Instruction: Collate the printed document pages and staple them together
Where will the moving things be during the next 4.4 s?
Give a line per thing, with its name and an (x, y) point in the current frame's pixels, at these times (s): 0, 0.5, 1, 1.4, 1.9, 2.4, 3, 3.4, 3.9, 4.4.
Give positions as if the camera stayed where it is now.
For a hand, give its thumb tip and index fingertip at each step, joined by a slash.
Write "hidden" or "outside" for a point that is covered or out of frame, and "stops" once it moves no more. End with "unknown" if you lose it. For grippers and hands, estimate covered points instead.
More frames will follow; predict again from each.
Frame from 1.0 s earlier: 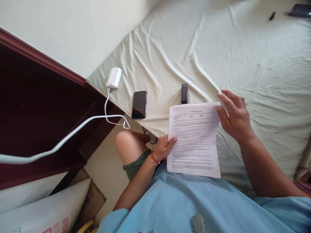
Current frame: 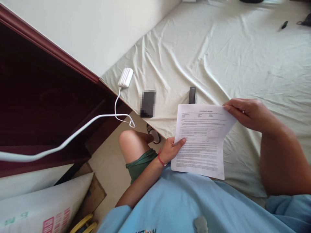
stack of printed pages: (200, 140) (198, 138) (196, 135) (197, 136) (202, 143) (200, 139) (192, 141) (191, 141) (193, 142) (194, 143)
printed text sheet: (200, 140) (198, 138) (196, 135) (196, 136) (201, 143) (200, 139) (208, 134) (208, 135) (209, 135) (204, 138)
left hand: (186, 139)/(189, 139) (183, 140)/(187, 140) (182, 138)/(185, 134) (182, 137)/(186, 137) (179, 131)/(183, 134) (181, 133)/(183, 133) (178, 133)/(181, 131) (176, 130)/(177, 131) (181, 133)/(179, 131) (173, 133)/(173, 134)
right hand: (224, 107)/(221, 112) (222, 104)/(219, 99) (208, 120)/(207, 123) (210, 118)/(208, 123) (209, 122)/(210, 125) (214, 120)/(218, 120) (224, 119)/(223, 122) unknown

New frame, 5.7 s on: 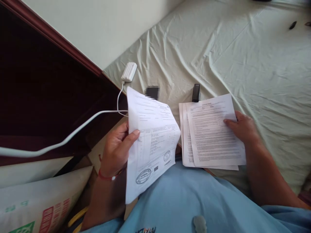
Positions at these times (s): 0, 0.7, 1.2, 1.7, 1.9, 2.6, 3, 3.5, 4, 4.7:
stack of printed pages: (207, 137) (207, 137) (207, 137) (207, 137) (207, 137) (216, 137) (221, 135) (245, 73) (227, 90) (205, 140)
printed text sheet: (215, 131) hidden hidden (217, 130) (213, 132) (218, 136) (223, 134) (246, 73) (227, 90) (205, 140)
printed form with round stamps: (151, 142) (201, 137) (211, 133) (189, 129) hidden hidden hidden hidden hidden hidden
left hand: (142, 130)/(143, 123) (185, 122)/(182, 122) (193, 122)/(190, 126) (191, 123)/(190, 128) (182, 126)/(181, 124) (192, 125)/(187, 119) (197, 129)/(188, 119) (205, 102)/(199, 96) (196, 100)/(195, 102) (185, 127)/(192, 130)

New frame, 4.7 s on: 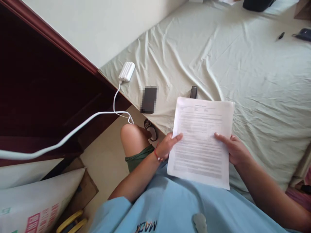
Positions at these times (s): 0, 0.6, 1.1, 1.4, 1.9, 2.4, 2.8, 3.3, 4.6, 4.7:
stack of printed pages: (202, 141) (196, 142) (200, 147) (202, 148) (202, 149) (203, 149) (202, 148) (207, 137) stops
printed text sheet: (202, 141) (197, 142) (201, 147) (201, 148) (202, 150) (203, 150) (202, 149) (207, 137) stops
left hand: (183, 128)/(189, 131) (177, 120)/(182, 118) (191, 129)/(191, 126) (196, 129)/(195, 128) (199, 128)/(197, 130) (194, 121)/(194, 129) (189, 122)/(187, 126) (190, 118)/(192, 117) (183, 120)/(184, 127) (183, 119)/(183, 127)
right hand: (214, 131)/(212, 131) (209, 137)/(206, 138) (225, 127)/(229, 118) (200, 112)/(194, 108) (193, 116)/(192, 121) (195, 112)/(195, 117) (198, 112)/(200, 117) (203, 104)/(204, 107) (231, 116)/(234, 108) unknown

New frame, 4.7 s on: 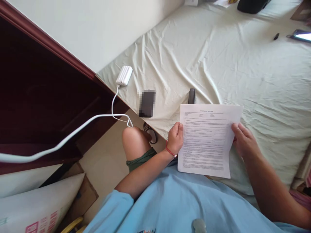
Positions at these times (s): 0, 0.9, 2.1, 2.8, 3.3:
stack of printed pages: (207, 139) (196, 127) (193, 128) (190, 126) (191, 125)
printed text sheet: (207, 139) (196, 127) (193, 128) (190, 126) (191, 125)
left hand: (182, 123)/(182, 130) (179, 129)/(181, 129) (176, 128)/(178, 131) stops

